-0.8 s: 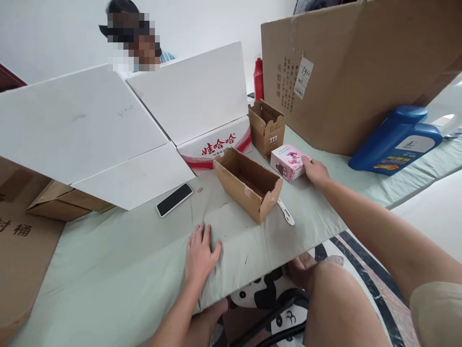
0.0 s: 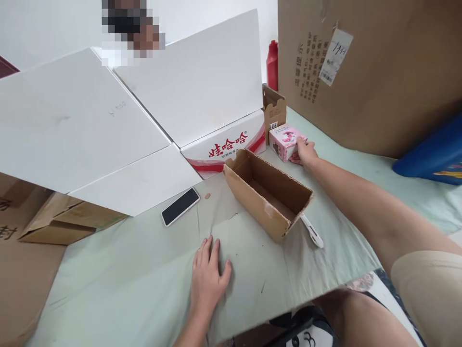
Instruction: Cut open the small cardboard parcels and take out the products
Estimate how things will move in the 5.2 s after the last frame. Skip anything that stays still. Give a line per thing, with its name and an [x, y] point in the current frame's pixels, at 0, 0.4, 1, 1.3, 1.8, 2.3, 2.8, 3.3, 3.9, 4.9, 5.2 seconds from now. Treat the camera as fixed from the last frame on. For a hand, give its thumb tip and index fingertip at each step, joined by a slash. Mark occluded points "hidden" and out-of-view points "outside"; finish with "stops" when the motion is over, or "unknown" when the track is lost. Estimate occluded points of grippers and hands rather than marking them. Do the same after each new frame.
small pink cartoon product box: [287, 142] [282, 142] [270, 141] [270, 141] [270, 141] hidden hidden hidden hidden hidden hidden
long open-topped cardboard box: [267, 193] [267, 193] [269, 197] [274, 200] [312, 143] [295, 133] [280, 124] stops
taped cardboard parcel with green print: [87, 214] [87, 214] [87, 214] [87, 214] [87, 214] [87, 214] [87, 214] [83, 213] [68, 230] [189, 285] [179, 307]
white utility knife: [312, 231] [312, 231] [312, 231] [312, 231] [312, 231] [312, 231] [312, 231] [312, 231] [312, 231] [318, 221] [302, 277]
small open cardboard box with label: [274, 112] [270, 111] [261, 108] hidden hidden hidden hidden hidden hidden hidden hidden
left hand: [223, 260]/[218, 242] [223, 262]/[219, 244] [227, 263]/[220, 243] [227, 262]/[220, 242] [227, 261]/[220, 242] [229, 262]/[221, 242] [199, 270]/[198, 253] [100, 213]/[77, 207] [83, 228]/[62, 228] [158, 312]/[150, 278] [151, 332]/[136, 290]

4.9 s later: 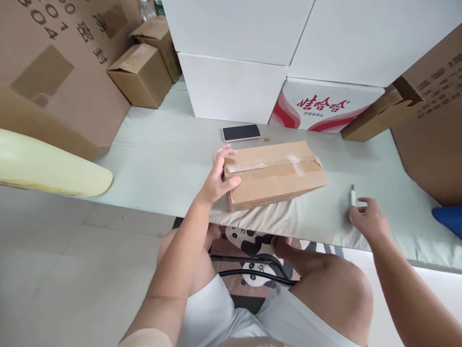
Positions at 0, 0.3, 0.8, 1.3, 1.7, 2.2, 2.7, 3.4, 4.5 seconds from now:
taped cardboard parcel with green print: [273, 174] [274, 179] [272, 181] [274, 183] [274, 184] [273, 184] [275, 185] [284, 191] [302, 190]
white utility knife: [353, 200] [398, 199] [385, 197] [391, 177] [380, 185] [372, 190] [327, 195] [325, 191] [325, 191]
pale blue and white product box: hidden hidden hidden hidden hidden hidden [278, 170] [278, 170] [293, 194]
left hand: [241, 178]/[238, 156] [239, 184]/[234, 155] [237, 175]/[234, 151] [243, 175]/[235, 152] [243, 176]/[235, 154] [242, 174]/[234, 154] [244, 161]/[232, 151] [240, 156]/[238, 159] [307, 200]/[327, 196]
right hand: [350, 209]/[352, 202] [375, 201]/[376, 186] [336, 178]/[338, 177] [336, 167]/[329, 178] [334, 171]/[328, 182] [334, 175]/[329, 183] [331, 192]/[328, 184] [341, 223]/[310, 193] [386, 202]/[360, 199]

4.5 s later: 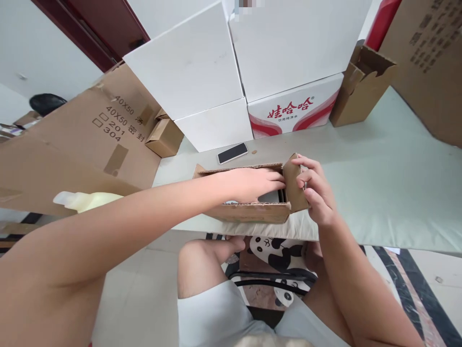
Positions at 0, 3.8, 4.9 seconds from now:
taped cardboard parcel with green print: [249, 193] [275, 143] [275, 143]
pale blue and white product box: [260, 197] [236, 218] [332, 159]
left hand: [261, 200]/[285, 193] [207, 228]/[219, 199] [230, 198]/[228, 188]
right hand: [304, 190]/[296, 191] [264, 243]/[265, 213] unknown

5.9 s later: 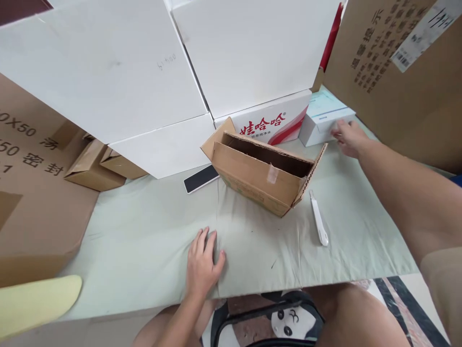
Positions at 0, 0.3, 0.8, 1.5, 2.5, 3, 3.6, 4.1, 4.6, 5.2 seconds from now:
taped cardboard parcel with green print: [260, 172] [260, 172] [265, 176] [397, 150] [335, 108] stops
white utility knife: [319, 220] [319, 220] [319, 220] [319, 220] [319, 220] [319, 220] [319, 220] [319, 220] [315, 208] [358, 209]
pale blue and white product box: [344, 135] [322, 115] [322, 115] [322, 115] hidden hidden hidden hidden hidden hidden
plain taped cardboard parcel: [123, 164] [123, 164] [123, 164] [123, 164] [123, 164] [123, 164] [115, 173] [178, 231] [224, 246] [238, 250]
left hand: [218, 249]/[215, 233] [219, 249]/[216, 233] [222, 252]/[218, 234] [221, 251]/[217, 234] [214, 246]/[215, 242] [170, 254]/[172, 245] [152, 253]/[150, 253] [121, 248]/[131, 239] [189, 272]/[185, 228] [221, 301]/[196, 232]

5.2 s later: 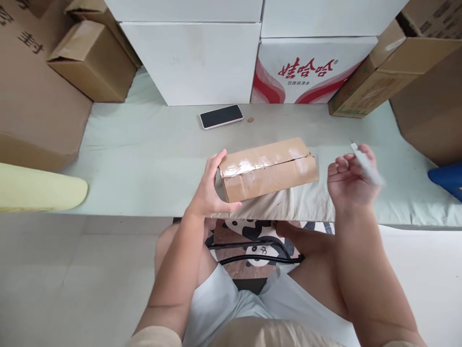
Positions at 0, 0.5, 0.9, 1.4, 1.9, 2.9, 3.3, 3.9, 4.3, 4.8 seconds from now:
white utility knife: [367, 165] [329, 184] [321, 174] [314, 178] [322, 180] [314, 159] stops
plain taped cardboard parcel: [269, 170] [263, 175] [263, 174] [265, 175] [266, 174] [268, 175] [269, 179] [284, 176] [273, 177] [272, 173]
white and teal lint remover box: hidden hidden hidden hidden hidden [258, 184] [258, 184] [258, 184] [256, 178] [253, 168]
left hand: [242, 207]/[226, 150] [233, 188]/[236, 164] [237, 187]/[234, 161] [237, 188]/[234, 159] [237, 186]/[233, 159] [230, 169]/[219, 172] [206, 173]/[223, 187] [331, 163]/[327, 188] [298, 196]/[288, 199] [275, 167]/[251, 183]
right hand: [346, 163]/[354, 149] [283, 178]/[278, 173] [267, 175]/[264, 179] [266, 177]/[263, 179] [275, 171]/[270, 177] [318, 167]/[309, 165] [339, 183]/[304, 188] [314, 210]/[307, 179] [291, 206]/[300, 174] [293, 203]/[303, 177]

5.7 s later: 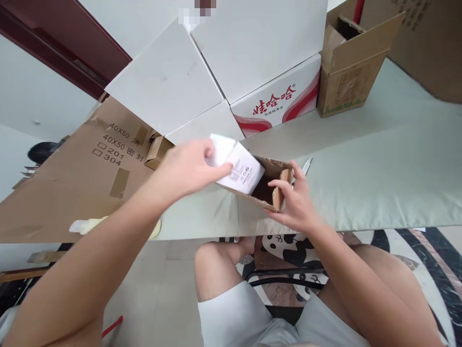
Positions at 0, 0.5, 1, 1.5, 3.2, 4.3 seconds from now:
plain taped cardboard parcel: [261, 183] [294, 149] stops
white and teal lint remover box: [237, 165] [218, 206] [242, 202] [236, 198] outside [324, 88]
left hand: [227, 168]/[205, 167] [195, 207]/[202, 207] [208, 194]/[216, 200] [230, 213]/[228, 191] [239, 198]/[239, 188] [242, 199]/[240, 188]
right hand: [265, 208]/[269, 185] [286, 180]/[312, 150] [248, 219]/[251, 194] [247, 212]/[249, 201] outside [335, 95]/[329, 98]

